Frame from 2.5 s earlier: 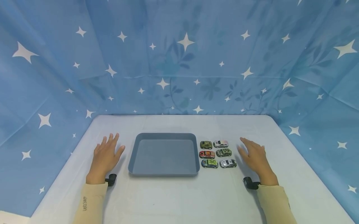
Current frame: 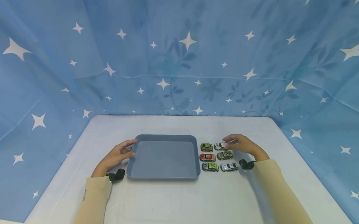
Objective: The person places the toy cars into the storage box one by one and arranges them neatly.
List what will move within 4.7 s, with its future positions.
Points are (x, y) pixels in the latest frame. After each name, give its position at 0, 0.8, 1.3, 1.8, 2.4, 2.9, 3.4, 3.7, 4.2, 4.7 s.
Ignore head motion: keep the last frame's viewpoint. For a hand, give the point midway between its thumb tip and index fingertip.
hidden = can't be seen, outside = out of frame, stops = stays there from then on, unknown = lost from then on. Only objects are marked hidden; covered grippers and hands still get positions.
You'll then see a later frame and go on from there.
white and pink toy car: (221, 146) (221, 146) (222, 146) (222, 143) (218, 143) (212, 144) (205, 145) (202, 145) (194, 144) (187, 144)
right hand: (227, 145) (225, 148) (227, 147) (227, 146) (222, 145) (216, 145) (210, 146) (206, 146) (199, 146) (192, 146)

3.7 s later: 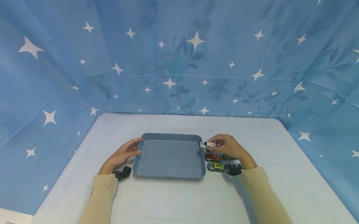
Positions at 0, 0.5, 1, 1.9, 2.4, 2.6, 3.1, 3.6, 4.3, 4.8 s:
white and pink toy car: (208, 145) (200, 144) (193, 144) (182, 142) (177, 142) (176, 142) (170, 143) (167, 142) (159, 142) (155, 141)
right hand: (212, 147) (205, 146) (197, 146) (187, 144) (181, 143) (179, 143) (174, 144) (171, 144) (163, 143) (159, 143)

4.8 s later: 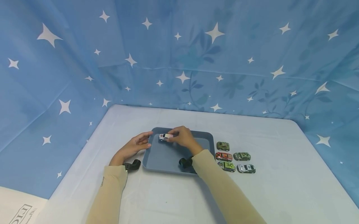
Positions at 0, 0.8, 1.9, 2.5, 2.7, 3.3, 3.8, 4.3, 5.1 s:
right hand: (170, 138) (165, 139) (169, 138) (177, 136) (178, 136) (182, 137) (186, 136) (193, 136) (208, 138)

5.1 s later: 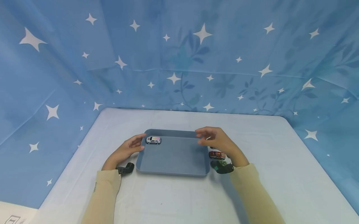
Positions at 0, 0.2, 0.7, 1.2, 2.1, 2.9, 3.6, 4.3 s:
right hand: (200, 138) (205, 138) (217, 140) (226, 143) (237, 152) (239, 156) stops

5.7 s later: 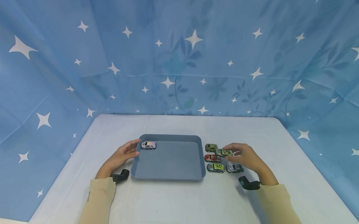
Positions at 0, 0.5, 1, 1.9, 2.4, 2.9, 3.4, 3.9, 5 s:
green camouflage toy car: (224, 153) (219, 153) (213, 153) (201, 151) (196, 151) (190, 150) (185, 150) (179, 149) (170, 147)
right hand: (226, 155) (221, 155) (216, 154) (205, 152) (199, 153) (194, 152) (189, 151) (184, 151) (174, 148)

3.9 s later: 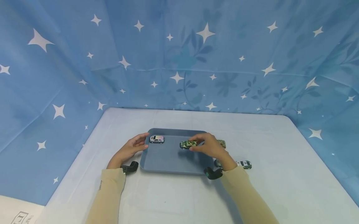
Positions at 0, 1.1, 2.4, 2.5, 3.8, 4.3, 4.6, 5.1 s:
green camouflage toy car: (188, 144) (179, 142) (165, 142) (163, 142) (155, 146) stops
right hand: (192, 146) (182, 143) (167, 143) (166, 143) (159, 148) (159, 147) (160, 147) (162, 145)

